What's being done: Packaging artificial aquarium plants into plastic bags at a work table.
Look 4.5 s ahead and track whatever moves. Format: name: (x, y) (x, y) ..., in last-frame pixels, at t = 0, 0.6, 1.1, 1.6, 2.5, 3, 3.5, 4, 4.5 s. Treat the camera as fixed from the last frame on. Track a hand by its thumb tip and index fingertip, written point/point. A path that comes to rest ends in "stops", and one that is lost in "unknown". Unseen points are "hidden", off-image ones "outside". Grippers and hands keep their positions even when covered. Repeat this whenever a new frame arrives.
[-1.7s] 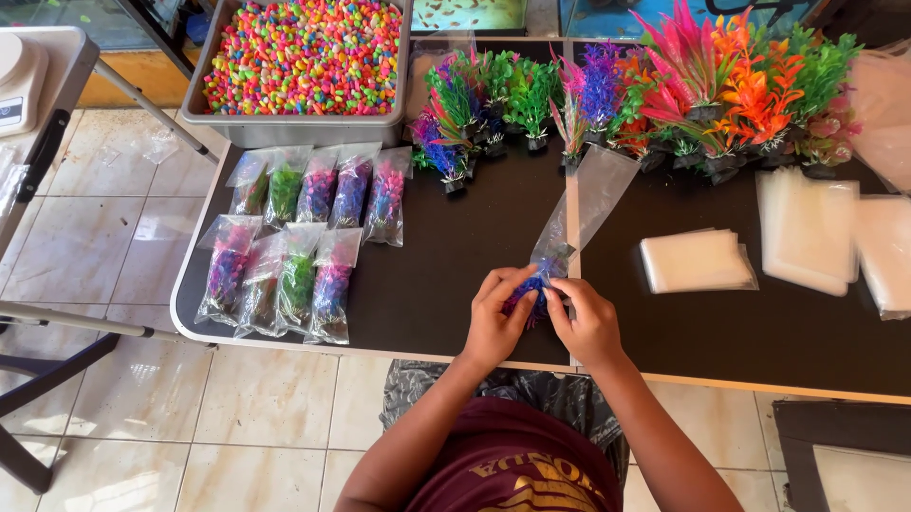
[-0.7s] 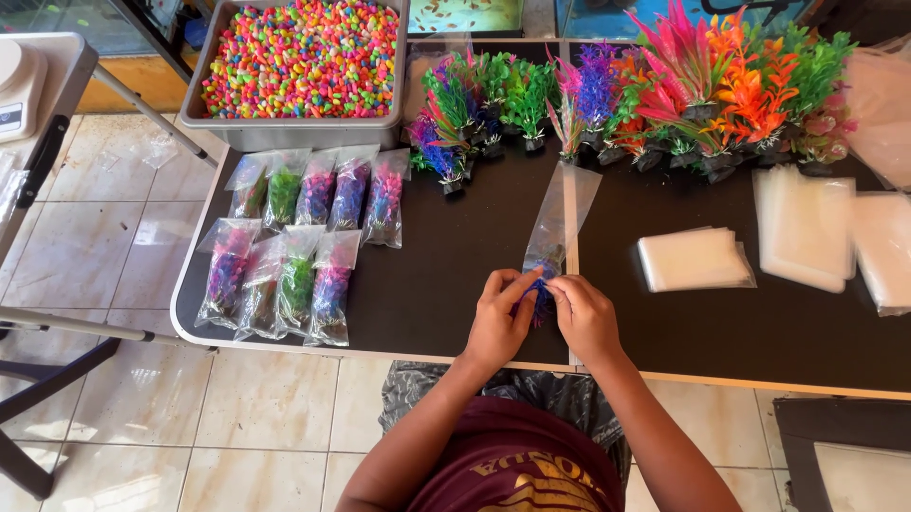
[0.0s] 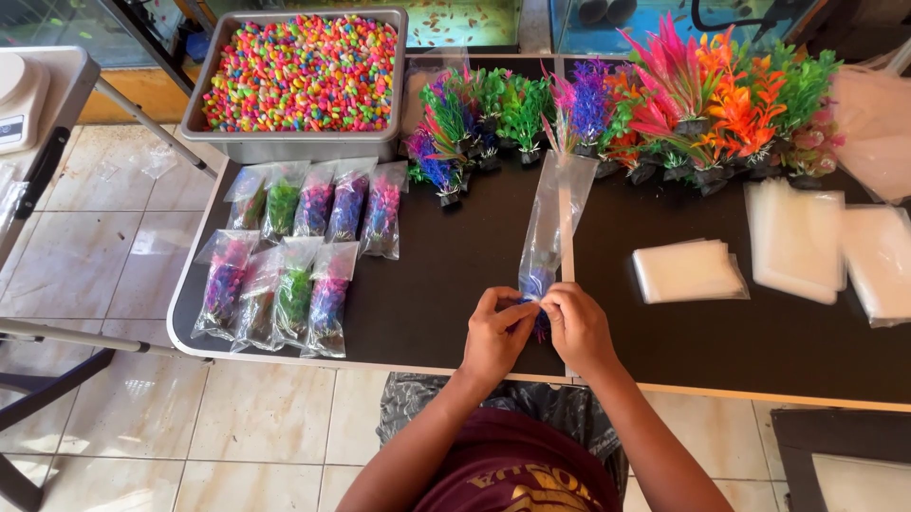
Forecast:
blue and pink artificial plant: (535, 289) (527, 286) (526, 277) (524, 276) (524, 295) (526, 286) (525, 279) (513, 288) (508, 284)
clear plastic bag: (555, 225) (548, 226) (522, 222) (517, 217) (509, 237) (497, 241) (512, 222) (491, 230) (487, 233)
left hand: (531, 310)/(534, 307) (518, 295)/(516, 290) (513, 293)/(507, 279) (512, 291)/(508, 284) (511, 292)/(511, 294) (520, 297)/(521, 298) (496, 280)/(491, 257) (525, 301)/(510, 265) (515, 294)/(507, 266)
right hand: (545, 296)/(546, 304) (522, 324)/(537, 293) (533, 310)/(536, 293) (540, 305)/(532, 298) (529, 321)/(537, 304) (533, 312)/(536, 291) (537, 310)/(536, 303) (525, 319)/(533, 303) (525, 313)/(527, 305)

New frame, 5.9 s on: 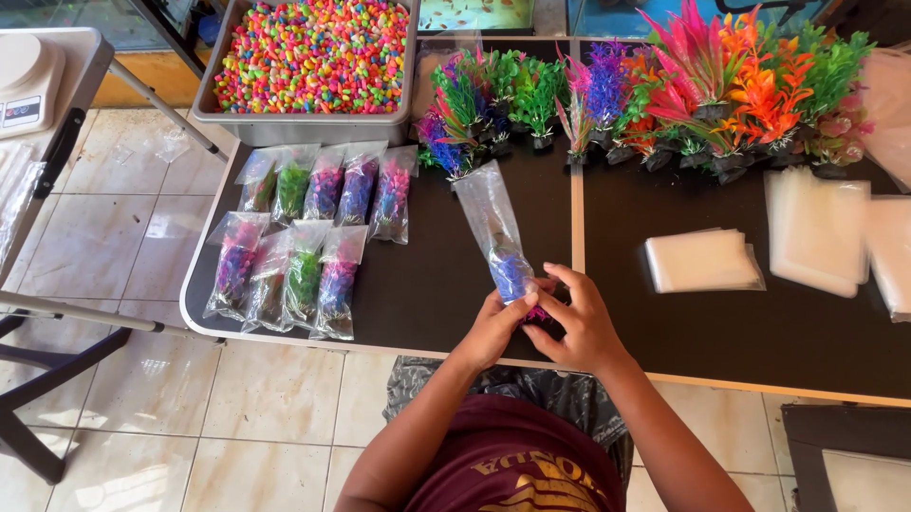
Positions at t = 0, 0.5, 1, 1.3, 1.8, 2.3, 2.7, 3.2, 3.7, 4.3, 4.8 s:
blue and pink artificial plant: (511, 276) (532, 292) (527, 285) (517, 285) (521, 284) (530, 284) (533, 277) (540, 277) stops
clear plastic bag: (495, 230) (521, 236) (512, 226) (510, 229) (518, 228) (519, 228) (523, 222) (523, 220) (526, 225) (532, 227) (531, 239)
left hand: (540, 291)/(545, 283) (550, 303)/(551, 300) (539, 295)/(541, 281) (523, 288)/(525, 276) (523, 286)/(528, 279) (515, 297)/(535, 268) (530, 296)/(509, 264) (528, 296)/(528, 272) (535, 294)/(526, 280) (530, 289)/(529, 288) (538, 299)/(538, 300)
right hand: (527, 323)/(531, 294) (551, 304)/(552, 291) (553, 298)/(548, 296) (543, 305)/(544, 309) (543, 309)/(546, 314) (554, 297)/(549, 290) (555, 295)/(553, 289) (547, 305)/(558, 286) (552, 302)/(558, 295) (555, 294)/(563, 294) (556, 294)/(562, 297)

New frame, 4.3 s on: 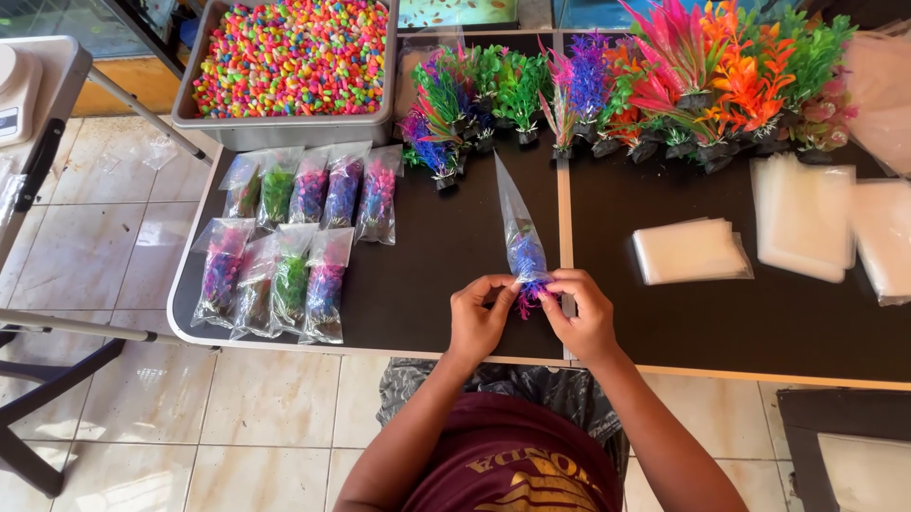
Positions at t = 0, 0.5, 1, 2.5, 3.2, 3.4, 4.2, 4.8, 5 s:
clear plastic bag: (517, 222) (516, 234) (504, 243) (523, 234) (521, 237) (523, 235) (527, 231) stops
left hand: (517, 284)/(516, 283) (525, 294)/(525, 295) (535, 301)/(534, 301) (517, 295)/(510, 287) (514, 287)/(499, 288) (516, 283)/(499, 287) (517, 285)/(502, 260) (532, 290)/(513, 260) (527, 286)/(513, 263)
right hand: (542, 288)/(549, 288) (543, 288)/(549, 291) (545, 289)/(544, 294) (530, 291)/(531, 292) (525, 300)/(528, 304) (526, 300)/(534, 287) (542, 283)/(539, 275) (541, 287)/(538, 288) (541, 289)/(537, 291)

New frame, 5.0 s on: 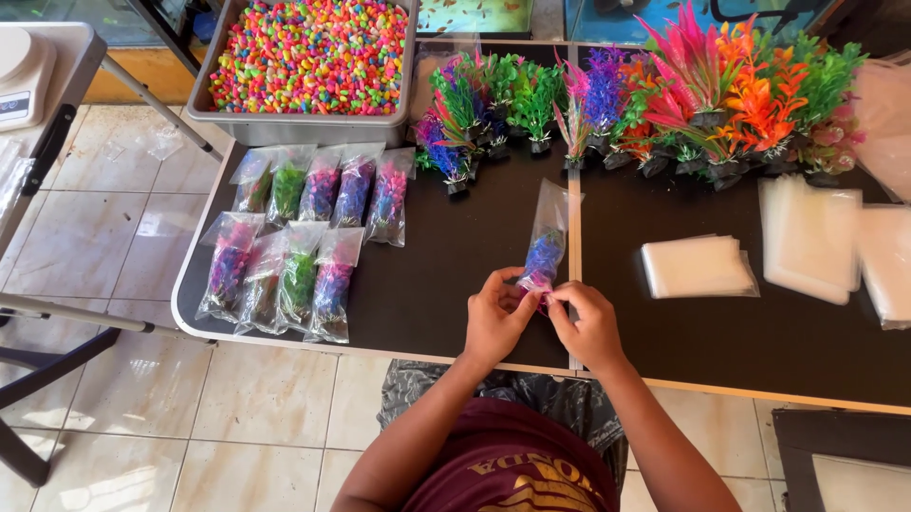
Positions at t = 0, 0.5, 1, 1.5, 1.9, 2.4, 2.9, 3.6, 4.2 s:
clear plastic bag: (547, 238) (551, 245) (549, 243) (538, 239) (527, 242) (515, 250) (522, 257) (519, 272) (529, 276)
left hand: (538, 295)/(524, 270) (527, 287)/(521, 282) (523, 293)/(529, 287) (531, 302)/(531, 309) (536, 309)/(532, 311) (543, 316)/(538, 315) (552, 326)/(546, 326) (562, 342)/(555, 345) (544, 311)/(538, 307)
right hand: (551, 297)/(548, 300) (544, 307)/(542, 311) (530, 308)/(548, 293) (544, 298)/(551, 280) (546, 299)/(559, 288) (548, 297)/(553, 285) (553, 294)/(561, 291) (556, 294)/(571, 300) (560, 292)/(572, 300)

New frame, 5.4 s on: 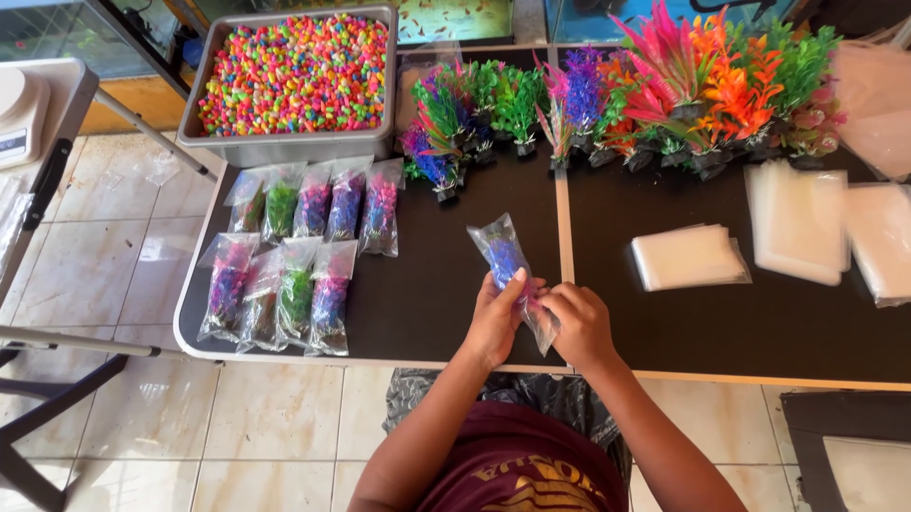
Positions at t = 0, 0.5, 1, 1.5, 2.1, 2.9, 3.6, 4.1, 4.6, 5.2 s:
blue and pink artificial plant: (508, 267) (468, 257) (439, 258) (436, 268) (443, 269) (439, 267) (458, 259) (486, 275) (515, 269) (517, 319)
clear plastic bag: (512, 279) (484, 271) (461, 269) (460, 272) (470, 274) (461, 262) (483, 248) (513, 255) (537, 243) (526, 291)
left hand: (522, 271)/(517, 269) (478, 252)/(478, 252) (441, 250)/(444, 249) (438, 260)/(436, 258) (444, 262)/(441, 260) (447, 262)/(438, 262) (419, 264)/(389, 253) (455, 284)/(432, 250) (482, 286)/(462, 259) (538, 279)/(531, 268)
right hand: (532, 301)/(538, 304) (538, 296)/(531, 288) (549, 302)/(534, 287) (535, 326)/(543, 296) (531, 310)/(536, 308) (535, 228)/(541, 230) (566, 219)/(562, 219) (602, 203)/(607, 201) (556, 230)/(542, 232) (549, 239)/(547, 246)

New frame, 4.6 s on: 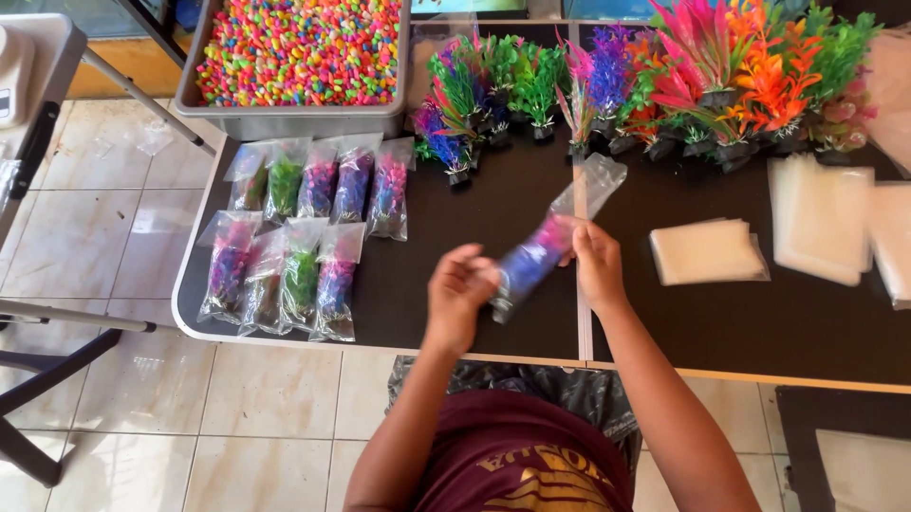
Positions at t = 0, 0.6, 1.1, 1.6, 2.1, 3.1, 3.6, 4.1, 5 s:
blue and pink artificial plant: (531, 260) (531, 312) (494, 332) (488, 337) (483, 344) (482, 339) (498, 328) (532, 317) (534, 317)
clear plastic bag: (555, 235) (542, 284) (512, 303) (506, 309) (505, 319) (503, 313) (515, 298) (538, 285) (536, 288)
left hand: (496, 276)/(475, 248) (557, 273)/(548, 260) (527, 298)/(525, 281) (523, 307)/(524, 284) (521, 308)/(522, 286) (518, 304)/(522, 289) (527, 289)/(525, 277) (538, 248)/(537, 254) (527, 206)/(525, 204)
right hand: (577, 222)/(560, 223) (568, 230)/(565, 238) (572, 231)/(571, 235) (571, 238)/(564, 242) (555, 247)/(560, 256) (550, 255)/(551, 263) (563, 241)/(566, 221) (548, 246)/(546, 238) (545, 253)/(545, 246)

